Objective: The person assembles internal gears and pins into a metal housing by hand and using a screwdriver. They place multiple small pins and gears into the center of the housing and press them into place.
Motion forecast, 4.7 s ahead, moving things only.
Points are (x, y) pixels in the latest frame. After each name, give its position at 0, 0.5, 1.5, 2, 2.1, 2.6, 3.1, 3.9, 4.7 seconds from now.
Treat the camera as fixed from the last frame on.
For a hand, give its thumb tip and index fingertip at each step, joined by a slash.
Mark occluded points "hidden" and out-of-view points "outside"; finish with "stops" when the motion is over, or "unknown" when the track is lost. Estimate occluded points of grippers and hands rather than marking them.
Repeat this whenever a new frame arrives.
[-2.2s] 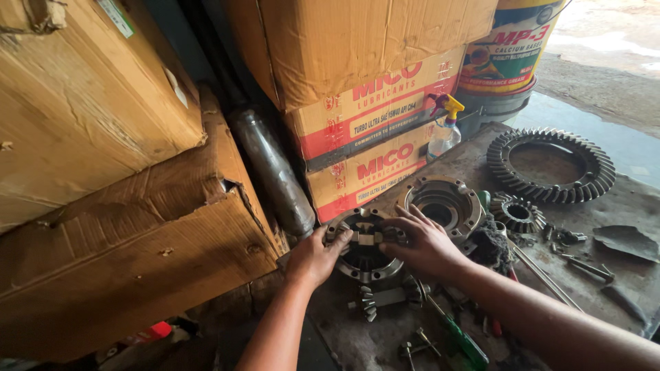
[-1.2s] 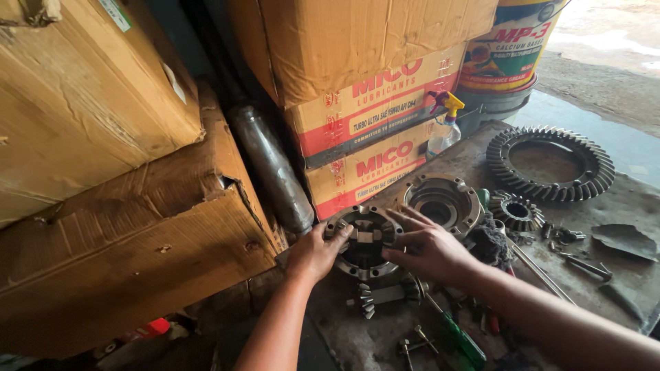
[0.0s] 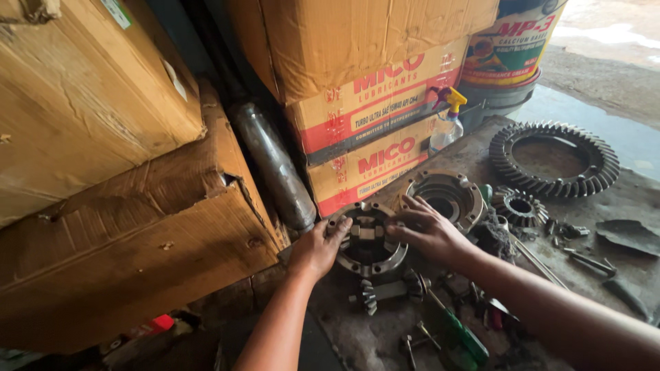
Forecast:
left hand: (350, 222)/(328, 219) (353, 223)/(331, 219) (349, 223)/(330, 223) (353, 224)/(331, 219) (353, 225)/(332, 220) (354, 226)/(330, 220) (354, 227)/(334, 221) (330, 204)/(325, 226) (334, 225)/(324, 231)
right hand: (394, 234)/(390, 220) (394, 226)/(396, 213) (397, 227)/(398, 222) (390, 230)/(393, 213) (389, 233)/(392, 216) (391, 246)/(396, 235) (393, 232)/(393, 218) (392, 232)/(396, 228) (388, 240)/(389, 226)

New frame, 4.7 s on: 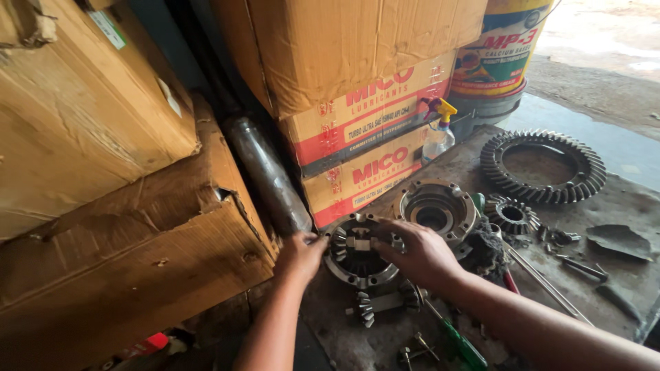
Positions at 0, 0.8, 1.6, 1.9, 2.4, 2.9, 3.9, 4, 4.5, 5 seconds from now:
steel cross pin with two small bevel gears: (362, 244) (359, 245) (360, 243) (361, 243) (359, 245) (358, 231) stops
left hand: (326, 236)/(316, 243) (327, 232)/(327, 239) (334, 228)/(336, 240) (335, 228)/(337, 238) (334, 232)/(334, 239) (333, 216)/(325, 225) (338, 221)/(329, 237) (338, 223)/(330, 233) (350, 234)/(330, 229) (346, 230)/(318, 224)
right hand: (379, 251)/(379, 237) (377, 257)/(381, 245) (384, 268)/(383, 238) (381, 247)/(384, 217) (382, 251)/(387, 223) (371, 234)/(379, 212) (378, 237)/(384, 219) (375, 237)/(381, 222) (379, 236)/(386, 221) (370, 240)/(376, 215)

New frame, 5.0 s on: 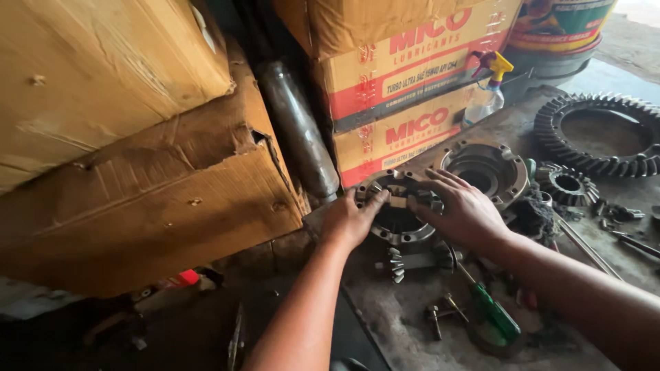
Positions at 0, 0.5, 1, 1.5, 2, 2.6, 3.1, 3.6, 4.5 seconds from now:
left hand: (384, 194)/(353, 187) (385, 194)/(358, 191) (384, 198)/(358, 194) (380, 195)/(360, 201) (378, 192)/(364, 206) (378, 192)/(358, 185) (380, 193)/(367, 200) (384, 221)/(357, 187) (386, 227)/(362, 188)
right hand: (411, 206)/(418, 181) (426, 213)/(425, 193) (421, 206)/(421, 191) (423, 208)/(425, 191) (425, 229)/(424, 208) (413, 223)/(417, 189) (438, 194)/(444, 175) (427, 206)/(436, 196) (427, 196)/(438, 191)

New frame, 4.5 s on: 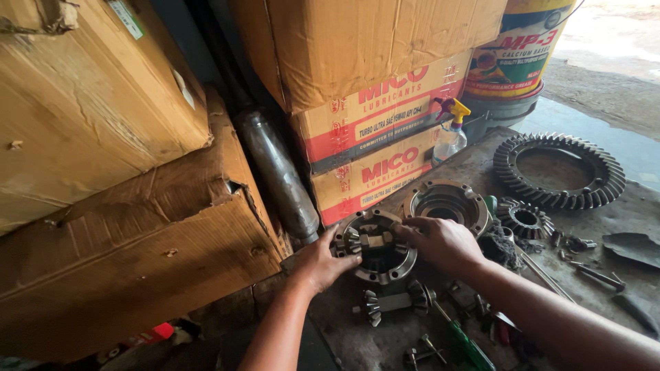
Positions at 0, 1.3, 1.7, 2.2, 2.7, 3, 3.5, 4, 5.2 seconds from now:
left hand: (360, 261)/(336, 222) (358, 250)/(344, 229) (358, 245)/(346, 216) (363, 253)/(343, 223) (366, 252)/(344, 215) (364, 245)/(338, 207) (362, 244)/(332, 209) (359, 232)/(334, 205) (363, 249)/(342, 213)
right hand: (396, 230)/(407, 223) (396, 240)/(395, 221) (395, 237)/(397, 223) (397, 239)/(395, 222) (398, 239)/(397, 212) (396, 230)/(399, 209) (388, 236)/(388, 205) (405, 224)/(403, 215) (393, 233)/(399, 217)

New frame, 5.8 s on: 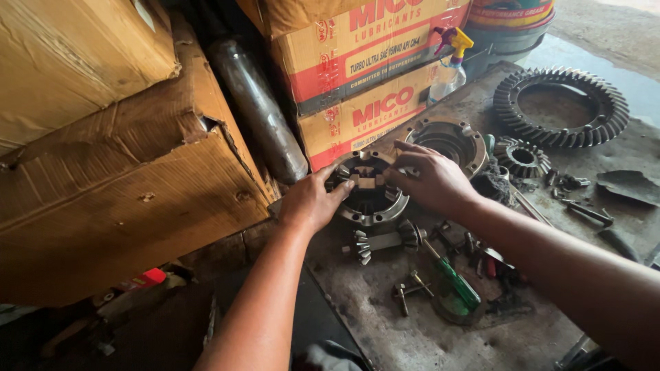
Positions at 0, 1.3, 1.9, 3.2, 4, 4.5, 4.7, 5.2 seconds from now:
right hand: (388, 179)/(391, 167) (385, 195)/(391, 184) (389, 193)/(392, 166) (384, 178)/(388, 167) (390, 178)/(391, 173) stops

